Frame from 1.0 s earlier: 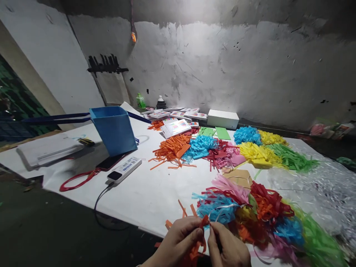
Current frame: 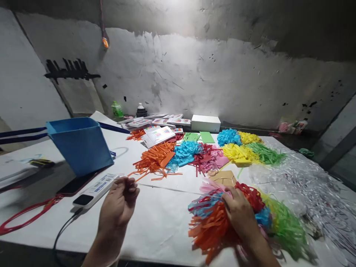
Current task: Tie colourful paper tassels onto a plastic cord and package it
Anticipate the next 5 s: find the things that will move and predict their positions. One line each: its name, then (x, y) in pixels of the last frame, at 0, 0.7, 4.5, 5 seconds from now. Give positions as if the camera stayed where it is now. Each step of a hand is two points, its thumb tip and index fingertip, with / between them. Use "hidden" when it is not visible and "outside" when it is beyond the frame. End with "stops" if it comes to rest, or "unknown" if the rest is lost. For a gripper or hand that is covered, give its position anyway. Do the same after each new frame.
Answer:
colourful paper tassel garland on cord: (236, 219) (263, 205) (180, 174) (159, 187)
left hand: (129, 177)/(126, 182) (85, 178)/(83, 180) (169, 154)/(165, 156) (138, 167)/(135, 166)
right hand: (227, 200)/(222, 201) (265, 188)/(257, 183) (256, 255)/(248, 246) (183, 205)/(185, 195)

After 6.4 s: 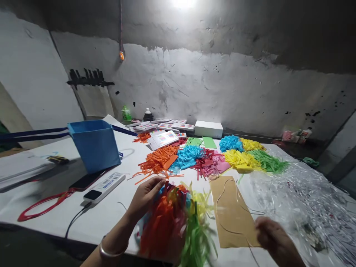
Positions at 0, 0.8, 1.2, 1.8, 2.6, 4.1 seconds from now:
colourful paper tassel garland on cord: (177, 221) (179, 228) (186, 228) (194, 257) (191, 231) outside
left hand: (168, 181)/(168, 184) (173, 190)/(173, 196) (163, 212)/(163, 221) (174, 215)/(174, 224) outside outside
right hand: (259, 216)/(253, 225) (207, 208)/(205, 210) (222, 216)/(223, 229) (240, 225)/(242, 238) (207, 234)/(206, 247) outside

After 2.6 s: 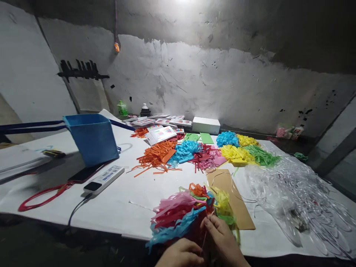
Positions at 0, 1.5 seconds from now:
colourful paper tassel garland on cord: (189, 217) (159, 262)
left hand: (196, 260)/(206, 245) (193, 245)/(194, 258)
right hand: (203, 218)/(202, 230) outside

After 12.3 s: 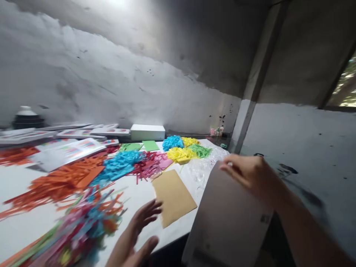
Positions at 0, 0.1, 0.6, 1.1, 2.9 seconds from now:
flat packaging box with hang tab: (231, 219) (202, 242) (132, 266) (134, 264) outside
left hand: (157, 234)/(155, 205) (174, 238)/(178, 201) (135, 240)/(146, 229) (132, 241)/(144, 239) outside/(106, 262)
right hand: (219, 166)/(221, 168) (191, 196)/(194, 198) (162, 234)/(153, 223) (157, 240)/(149, 231) outside

